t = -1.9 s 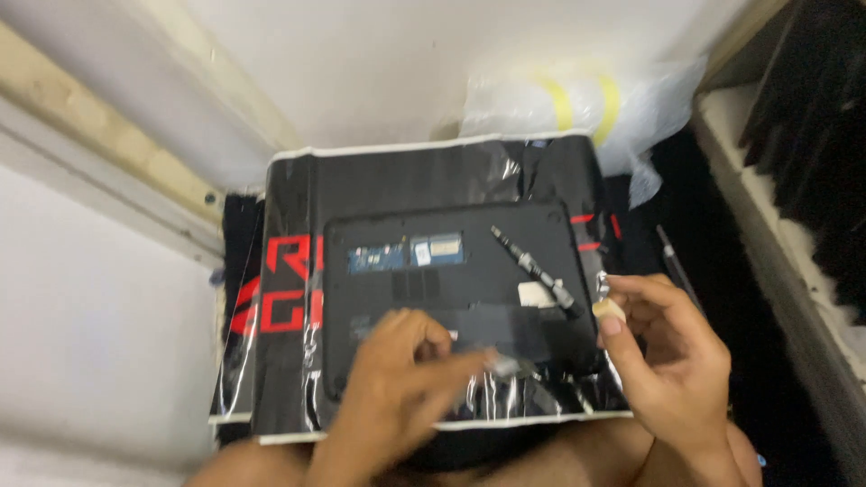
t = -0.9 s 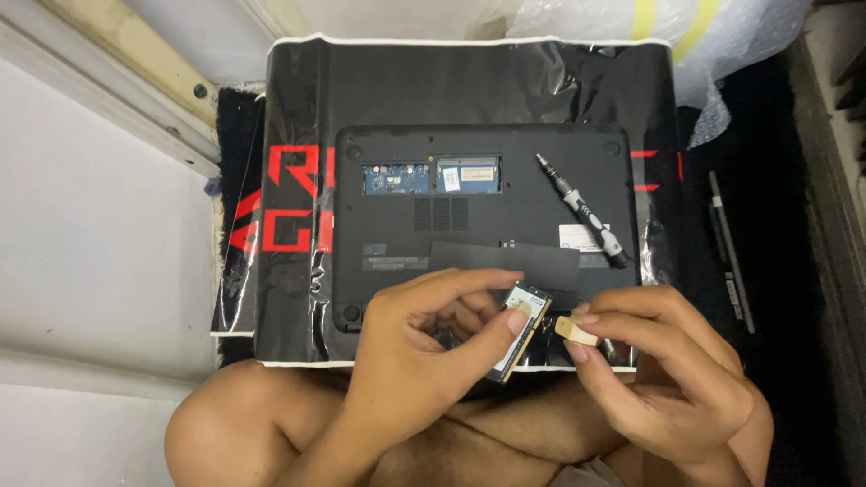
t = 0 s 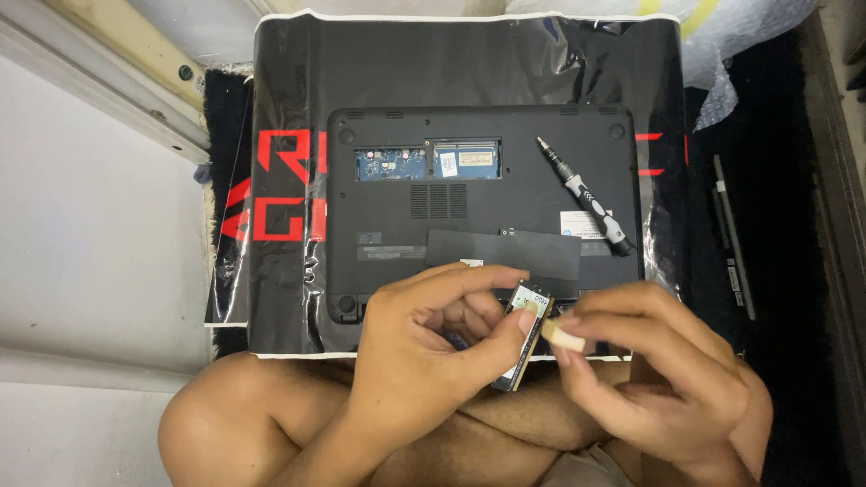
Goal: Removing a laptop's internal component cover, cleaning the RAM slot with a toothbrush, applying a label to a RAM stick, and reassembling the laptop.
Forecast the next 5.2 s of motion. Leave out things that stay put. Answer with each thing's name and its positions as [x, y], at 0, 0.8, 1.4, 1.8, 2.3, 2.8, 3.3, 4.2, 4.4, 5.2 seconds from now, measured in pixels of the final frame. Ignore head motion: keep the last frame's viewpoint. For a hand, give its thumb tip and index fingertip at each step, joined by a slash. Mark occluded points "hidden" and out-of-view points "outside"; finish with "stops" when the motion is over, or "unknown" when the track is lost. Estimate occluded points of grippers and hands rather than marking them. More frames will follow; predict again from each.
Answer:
laptop RAM stick: [521, 335] [527, 335] [526, 329] [525, 323] [530, 322] [532, 323] [528, 318] [563, 356] [560, 365] [545, 352]
small beige eraser: [563, 335] [542, 384] [542, 380] [550, 361] [541, 386] [564, 339] [549, 370] [682, 307] [660, 333] [595, 334]
left hand: [524, 329]/[525, 289] [523, 326]/[525, 289] [523, 320]/[522, 282] [522, 312]/[520, 275] [525, 311]/[524, 274] [530, 311]/[527, 273] [527, 307]/[525, 270] [557, 358]/[556, 312] [556, 359]/[555, 316] [543, 343]/[544, 300]
right hand: [560, 359]/[573, 325] [535, 403]/[540, 374] [535, 392]/[546, 367] [550, 376]/[555, 350] [539, 412]/[540, 384] [557, 364]/[565, 330] [539, 388]/[545, 366] [674, 327]/[693, 298] [652, 346]/[671, 321] [581, 354]/[597, 322]

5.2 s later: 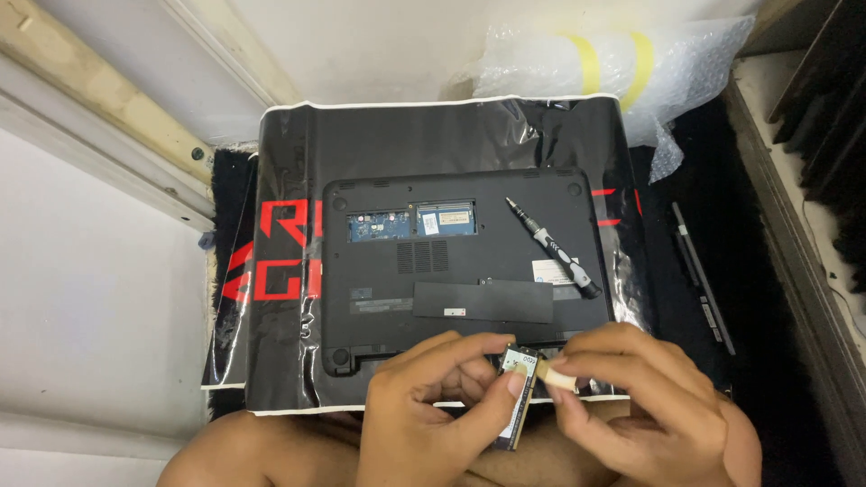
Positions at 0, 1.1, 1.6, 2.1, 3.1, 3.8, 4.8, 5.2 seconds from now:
laptop RAM stick: [516, 396] [517, 396] [557, 430] [420, 284] [359, 211] [395, 223] [398, 241] [430, 246]
small beige eraser: [558, 377] [562, 356] [684, 284] [655, 263] hidden [652, 302] [652, 302] hidden
blue toothbrush: hidden hidden hidden hidden hidden [776, 435] [740, 398] [638, 422]
left hand: [513, 389]/[512, 349] [515, 389]/[517, 353] [519, 436]/[539, 406] [404, 286]/[390, 256] [344, 223]/[330, 210] [377, 223]/[369, 212] [378, 246]/[370, 233] [413, 255]/[400, 238]
right hand: [550, 398]/[559, 367] [558, 383]/[559, 345] [679, 303]/[702, 267] [659, 272]/[661, 266] [707, 229]/[712, 226] [739, 378]/[739, 369] [760, 426]/[747, 398] [650, 452]/[622, 453]

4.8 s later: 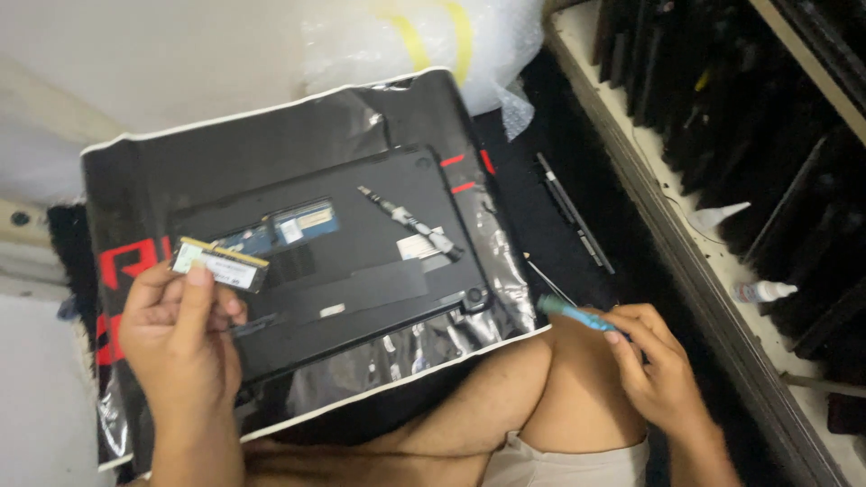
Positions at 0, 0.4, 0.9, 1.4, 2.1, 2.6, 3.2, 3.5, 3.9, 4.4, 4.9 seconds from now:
laptop RAM stick: [221, 265] [259, 261] [239, 263] [208, 268] [184, 266] [97, 251] [149, 253] [154, 252] [148, 255] [161, 259] [154, 257]
blue toothbrush: [590, 321] [527, 367] [442, 403] [330, 407] [350, 345] [356, 292] [326, 227] [320, 226] [333, 223] [426, 181] [401, 211]
left hand: [194, 276]/[183, 265] [239, 275]/[224, 261] [219, 273]/[213, 257] [189, 279]/[201, 258] [170, 277]/[185, 257] [86, 264]/[88, 242] [137, 263]/[144, 248] [141, 263]/[149, 247] [137, 264]/[139, 248] [144, 268]/[155, 245] [139, 262]/[143, 246]
right hand: [609, 339]/[596, 319] [539, 390]/[521, 399] [445, 439]/[439, 416] [347, 431]/[330, 400] [402, 374]/[370, 338] [399, 305]/[371, 292] [361, 231]/[335, 217] [362, 232]/[328, 217] [369, 224]/[340, 212] [448, 199]/[442, 180] [434, 230]/[417, 205]

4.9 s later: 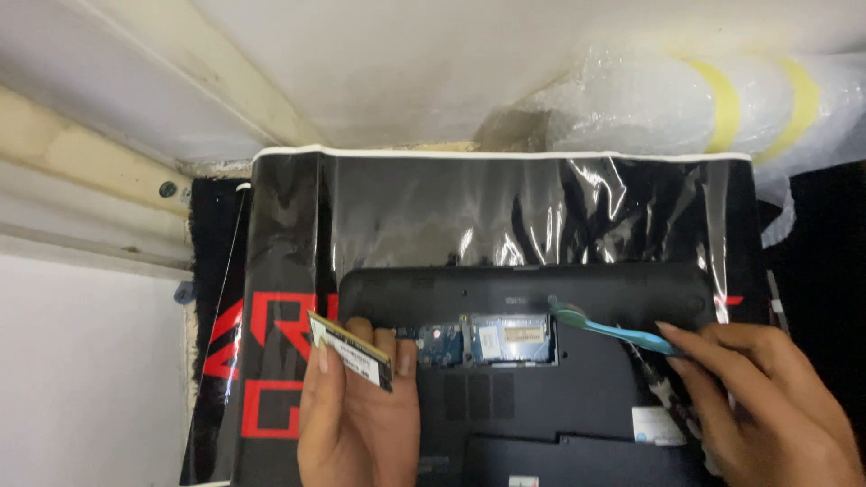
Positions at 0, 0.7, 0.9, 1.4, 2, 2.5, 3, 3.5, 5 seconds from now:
laptop RAM stick: [350, 350] [336, 367] [331, 369] [344, 350] [269, 351] [252, 353] [248, 355] [254, 353] [283, 348]
blue toothbrush: [641, 340] [562, 336] [554, 340] [705, 373] [504, 366] [546, 292] [503, 300] [465, 319] [587, 387]
left hand: [331, 352]/[342, 332] [313, 377]/[320, 356] [307, 376]/[317, 355] [319, 359]/[333, 336] [249, 365]/[264, 339] [231, 367]/[243, 352] [227, 372]/[236, 350] [235, 370]/[246, 348] [259, 362]/[276, 342]
right hand: [687, 389]/[674, 345] [573, 379]/[555, 357] [562, 377]/[553, 354] [697, 358]/[690, 342] [531, 381]/[515, 357] [599, 331]/[573, 298] [533, 331]/[522, 299] [504, 333]/[476, 311] [642, 427]/[606, 388]

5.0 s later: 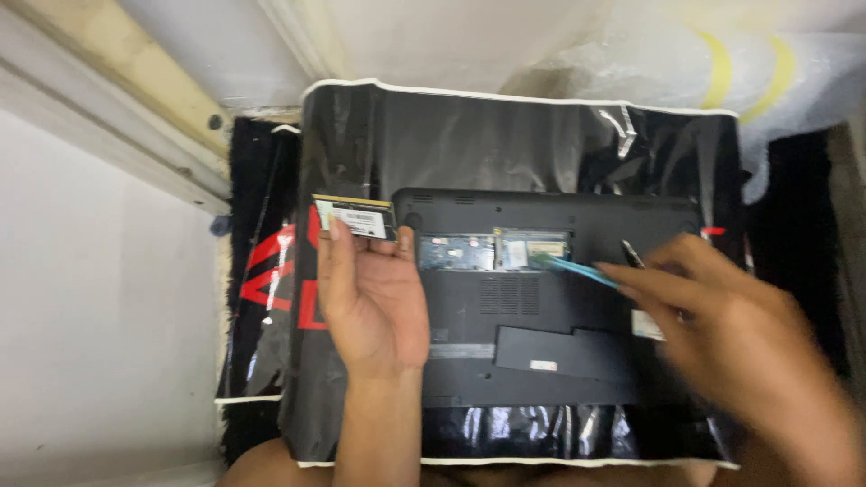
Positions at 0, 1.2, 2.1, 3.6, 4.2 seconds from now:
blue toothbrush: [595, 275] [577, 233] [558, 228] [544, 198] [476, 228]
left hand: [334, 229]/[349, 212] [333, 223]/[346, 205] [320, 224]/[330, 205] stops
right hand: [640, 301]/[612, 274] [616, 247]/[593, 232] [592, 241]/[567, 225] [564, 209]/[549, 201] [509, 237]/[481, 225]

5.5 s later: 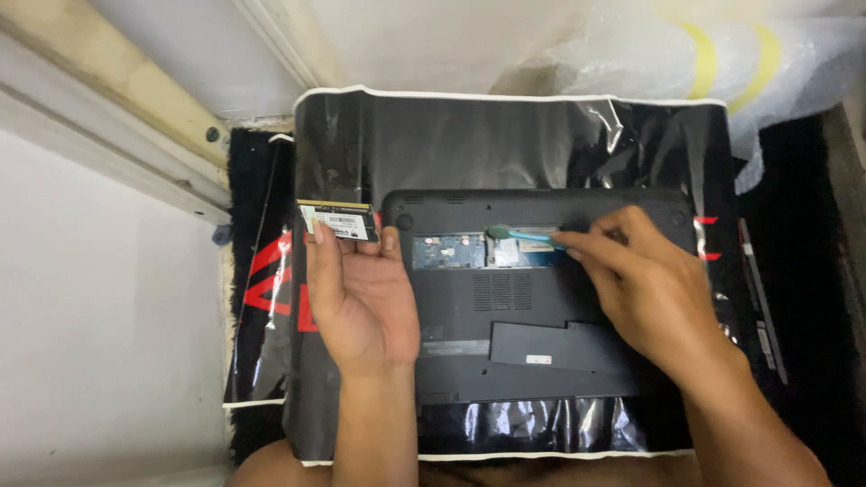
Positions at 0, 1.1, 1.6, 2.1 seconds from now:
laptop RAM stick: [338, 221] [382, 221] [381, 221] [390, 220]
blue toothbrush: [551, 239] [530, 219] [543, 200] [608, 205]
left hand: [319, 232]/[330, 212] [363, 229]/[373, 220] [362, 229]/[373, 214] [371, 228]/[381, 221]
right hand: [581, 256]/[561, 240] [557, 231]/[539, 213] [572, 215]/[552, 194] [640, 228]/[626, 203]

